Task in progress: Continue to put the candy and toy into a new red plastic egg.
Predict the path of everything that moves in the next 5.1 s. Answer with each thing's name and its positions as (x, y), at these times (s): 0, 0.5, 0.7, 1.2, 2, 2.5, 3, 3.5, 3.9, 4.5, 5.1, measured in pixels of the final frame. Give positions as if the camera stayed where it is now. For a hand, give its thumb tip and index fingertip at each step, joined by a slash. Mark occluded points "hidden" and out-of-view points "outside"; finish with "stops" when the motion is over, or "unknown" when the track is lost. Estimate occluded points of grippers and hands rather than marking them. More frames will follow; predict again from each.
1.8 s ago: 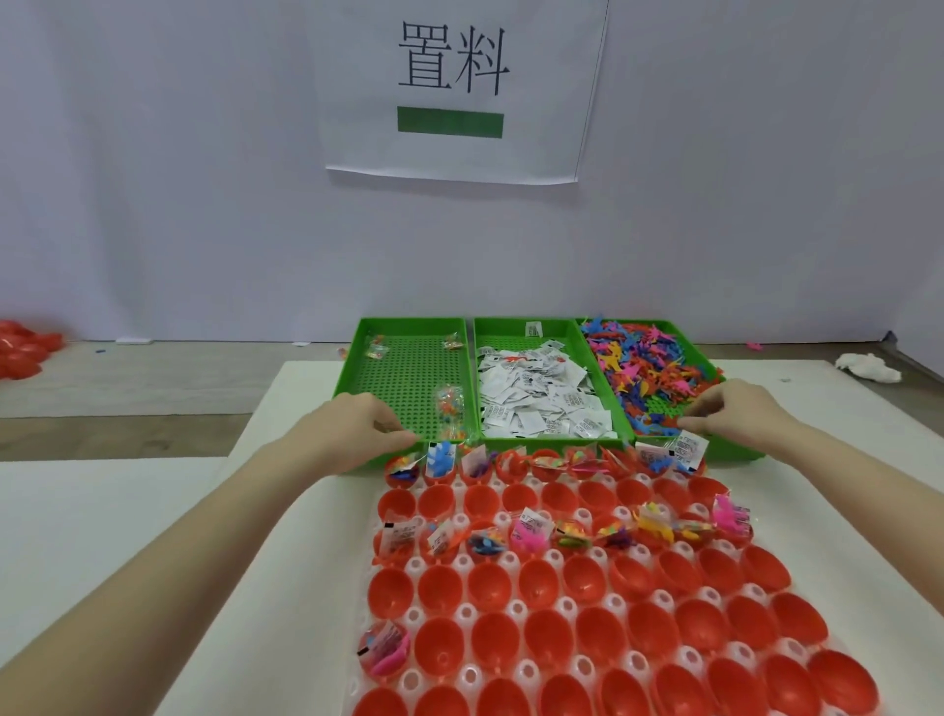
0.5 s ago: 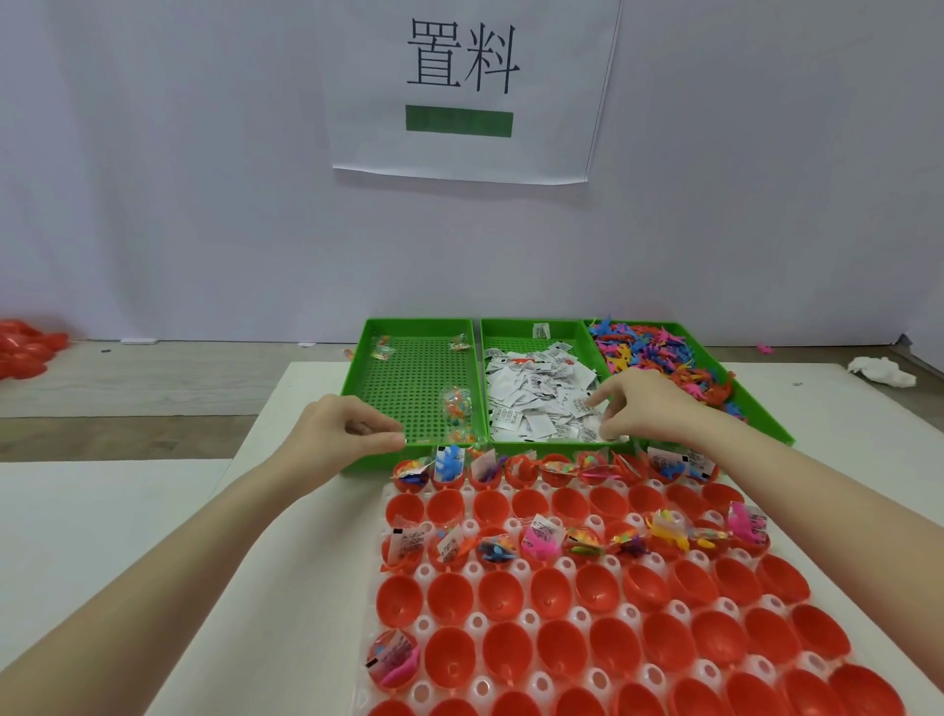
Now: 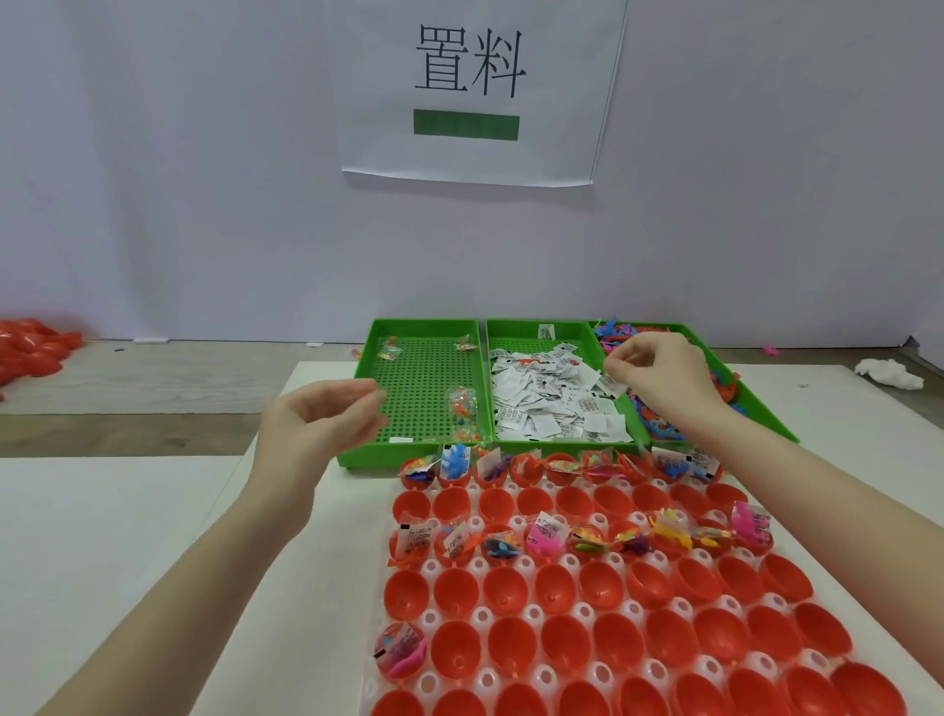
blue plastic toy: hidden (567, 493) (550, 525) (540, 527) (483, 579) (431, 572) (465, 623) (467, 630) (460, 650) (459, 648) (459, 661)
small clear candy bag: hidden (515, 576) (504, 594) (495, 609) (481, 635) hidden hidden hidden hidden hidden (456, 645)
small white printed packet: (612, 384) (498, 538) (493, 576) (461, 556) (467, 560) hidden hidden hidden hidden hidden hidden
left hand: (379, 397)/(380, 385) (528, 568)/(531, 531) (512, 600)/(512, 553) (459, 592)/(470, 521) (479, 602)/(507, 578) (446, 590)/(466, 520) (495, 658)/(489, 607) (484, 654)/(478, 595) (401, 588)/(441, 573) (421, 591)/(439, 585) (427, 383)/(430, 380)
right hand: (601, 358)/(602, 364) (462, 498)/(471, 502) (446, 529)/(457, 547) (521, 497)/(486, 434) (479, 569)/(473, 550) (416, 525)/(424, 524) (471, 589)/(447, 596) (467, 637)/(440, 615) (453, 647)/(418, 630) (450, 631)/(411, 623) (638, 379)/(636, 383)

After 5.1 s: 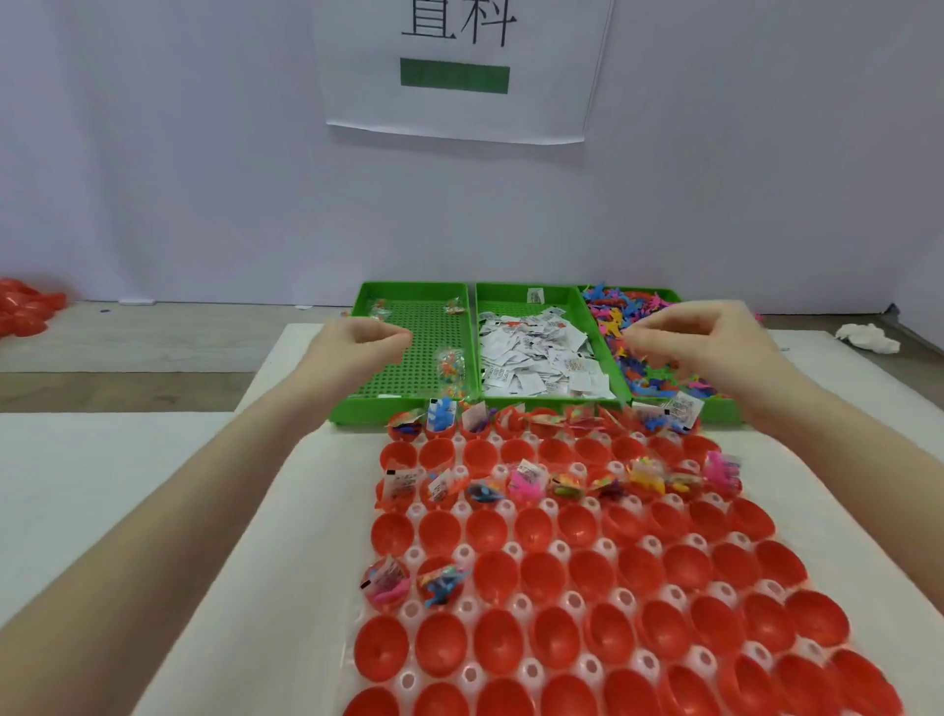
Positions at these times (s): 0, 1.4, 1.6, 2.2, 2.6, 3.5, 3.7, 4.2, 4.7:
small clear candy bag: hidden hidden (370, 344) (375, 354) (379, 362) hidden hidden (527, 396) hidden
small white printed packet: hidden hidden hidden hidden (585, 380) (501, 378) (503, 390) (499, 388) (543, 397)
orange plastic toy: hidden (670, 355) (686, 356) hidden hidden hidden hidden hidden (573, 399)
left hand: (414, 338)/(417, 336) (416, 343)/(389, 356) (402, 330)/(385, 338) (368, 355)/(373, 366) (397, 347)/(402, 332) (512, 386)/(543, 364) (518, 379)/(551, 382) (514, 385)/(548, 362) (563, 389)/(592, 383)
right hand: (619, 332)/(618, 336) (679, 351)/(671, 348) (694, 348)/(678, 361) (644, 360)/(601, 334) (581, 385)/(595, 371) (496, 372)/(502, 381) (495, 384)/(502, 387) (572, 338)/(520, 328) (574, 361)/(535, 278)

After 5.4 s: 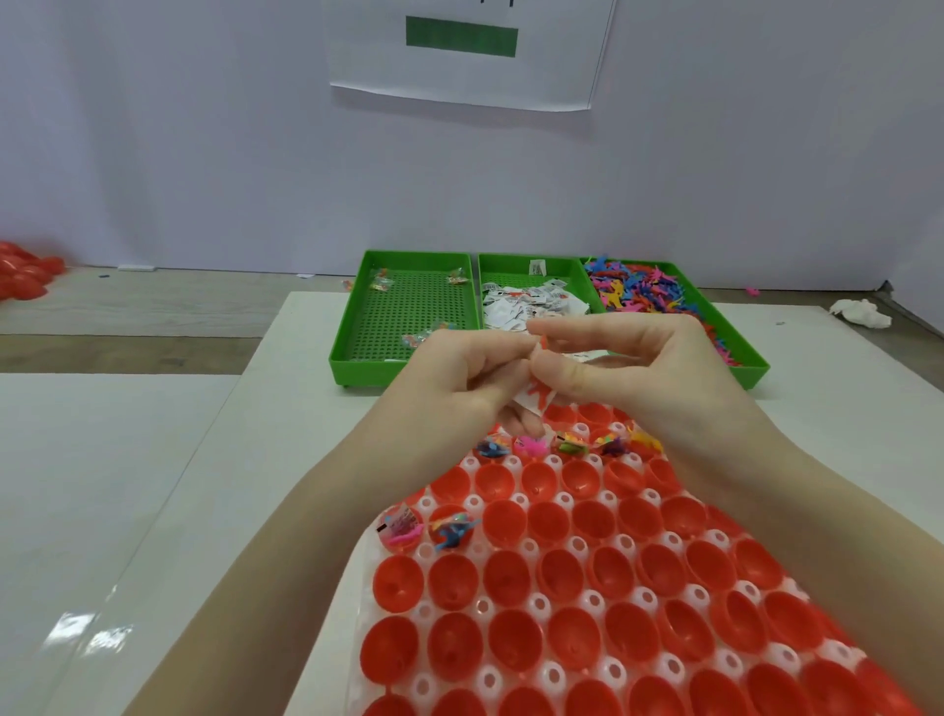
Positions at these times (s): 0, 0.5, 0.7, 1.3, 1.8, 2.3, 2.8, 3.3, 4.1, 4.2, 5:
small white printed packet: (531, 396) (500, 514) hidden hidden hidden hidden hidden hidden hidden hidden hidden
orange plastic toy: (540, 372) (496, 530) hidden hidden hidden hidden hidden hidden hidden hidden hidden
small clear candy bag: hidden hidden hidden (433, 335) (435, 325) (416, 296) (436, 322) (439, 323) (430, 336) (429, 335) (419, 330)
left hand: (541, 361)/(587, 363) (508, 439)/(496, 415) (494, 416)/(484, 402) (430, 309)/(425, 306) (439, 331)/(432, 317) (429, 305)/(419, 289) (439, 311)/(444, 322) (445, 310)/(451, 329) (461, 324)/(468, 351) (456, 323)/(466, 343) (439, 315)/(454, 340)
right hand: (535, 370)/(525, 322) (485, 508)/(498, 495) (480, 530)/(484, 525) (506, 473)/(486, 441) (660, 353)/(673, 335) (656, 348)/(663, 333) (689, 296)/(685, 300) (649, 344)/(658, 322) (663, 362)/(665, 358) (666, 364)/(672, 361) (564, 282)/(568, 309)

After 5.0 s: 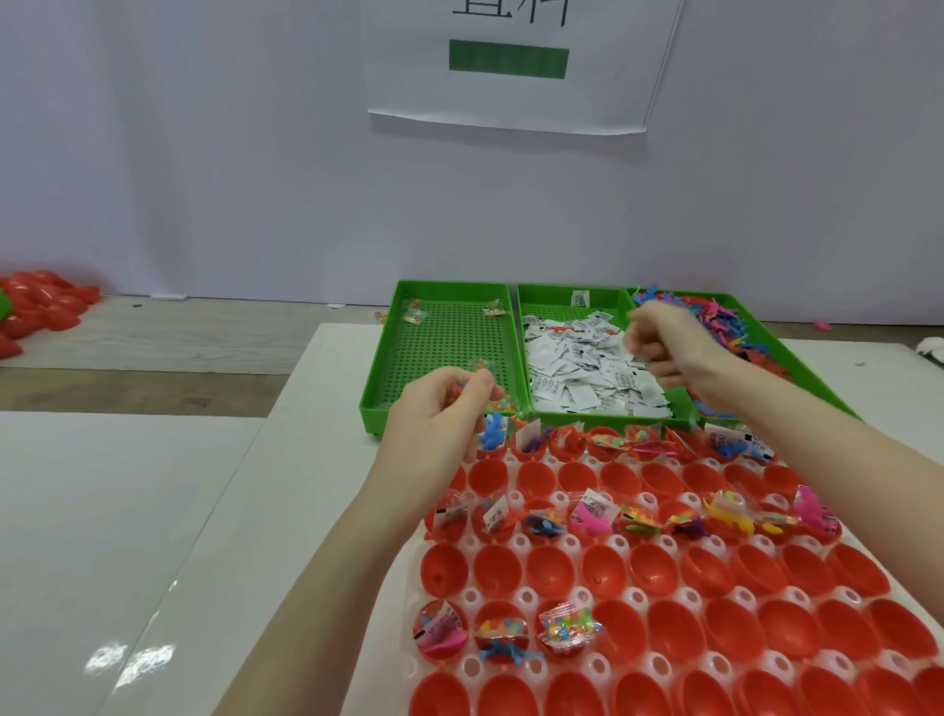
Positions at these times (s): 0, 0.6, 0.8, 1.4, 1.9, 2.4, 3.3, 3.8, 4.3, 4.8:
small clear candy bag: (463, 385) (482, 411) (488, 420) hidden hidden hidden hidden hidden hidden hidden
small white printed packet: hidden (602, 362) (600, 336) (616, 397) (666, 453) (707, 466) (650, 517) (619, 601) (611, 619) (606, 611)
left hand: (485, 367)/(502, 397) (484, 362)/(506, 394) (493, 381)/(526, 394) (634, 415)/(659, 435) (673, 463)/(681, 500) (717, 478)/(740, 519) (655, 540)/(664, 509) (625, 646)/(604, 613) (590, 621)/(582, 604) (586, 620)/(588, 605)
right hand: (619, 322)/(625, 354) (593, 358)/(592, 364) (596, 331)/(602, 336) (615, 421)/(633, 439) (728, 405)/(700, 337) (792, 382)/(791, 282) (638, 551)/(638, 526) (611, 635)/(589, 598) (623, 622)/(578, 597) (599, 628)/(569, 600)

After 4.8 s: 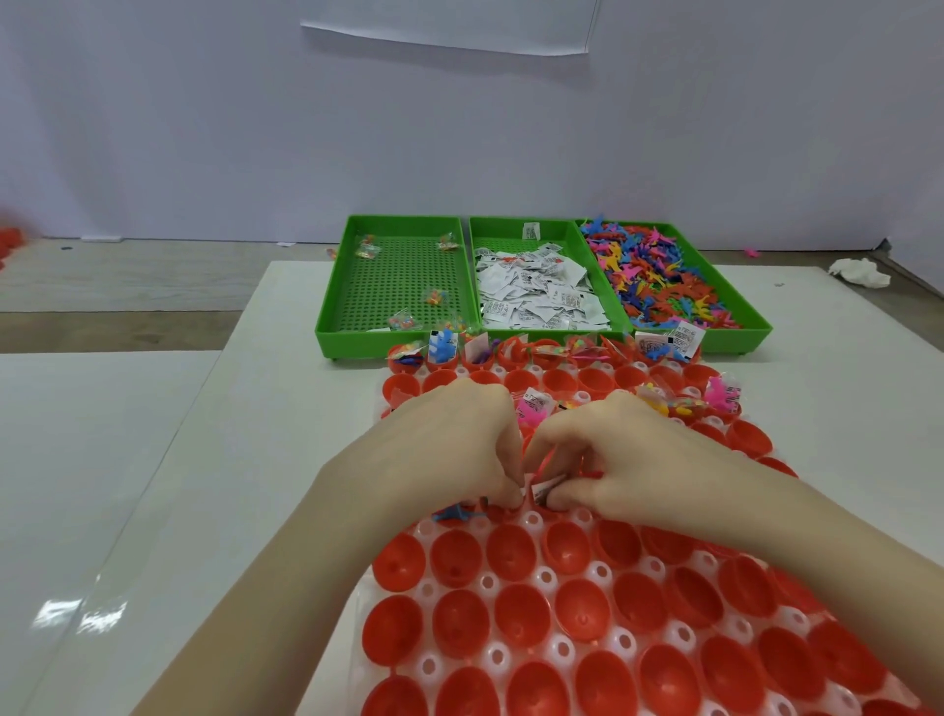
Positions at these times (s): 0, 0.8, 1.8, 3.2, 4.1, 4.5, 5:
small clear candy bag: (401, 320) (401, 320) (410, 313) (536, 318) hidden hidden hidden
small white printed packet: hidden hidden hidden (565, 286) (606, 343) (625, 345) (616, 369)
pink plastic toy: hidden hidden hidden hidden (707, 314) (671, 309) (613, 347)
left hand: (526, 490)/(528, 480) (403, 286)/(382, 272) (432, 289)/(418, 287) (535, 288)/(565, 313) (613, 330)/(625, 368) (630, 331)/(654, 381) (639, 330)/(647, 386)
right hand: (537, 496)/(512, 476) (710, 295)/(703, 288) (681, 267)/(685, 275) (573, 266)/(574, 297) (699, 275)/(610, 246) (705, 270)/(654, 188) (623, 331)/(597, 244)

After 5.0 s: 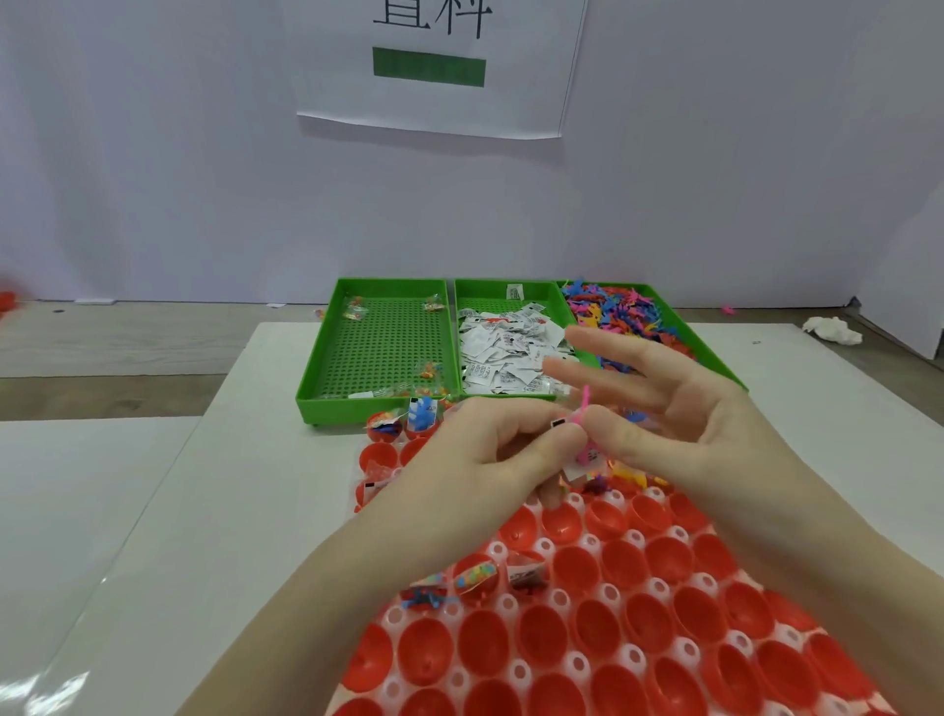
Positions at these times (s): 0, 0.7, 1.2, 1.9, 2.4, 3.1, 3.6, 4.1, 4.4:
small white printed packet: (580, 455) (572, 552) hidden hidden hidden hidden hidden hidden hidden
pink plastic toy: (584, 421) hidden hidden (582, 594) stops
small clear candy bag: hidden hidden hidden (392, 392) (400, 390) (365, 340) (372, 337) (377, 339) (381, 332)
small white printed packet: hidden hidden hidden hidden hidden hidden hidden (575, 385) (563, 358)
left hand: (600, 417)/(610, 472) (558, 511)/(555, 505) (547, 466)/(540, 477) (376, 359)/(374, 353) (414, 387)/(413, 396) (355, 316)/(364, 327) (374, 317)/(376, 310) (386, 321)/(388, 315) (398, 329)/(388, 313)
right hand: (582, 420)/(557, 334) (567, 546)/(569, 549) (540, 548)/(522, 536) (654, 364)/(659, 341) (655, 377)/(659, 357) (644, 315)/(628, 318) (551, 384)/(561, 377) (569, 382)/(584, 375) (539, 335)/(560, 353)

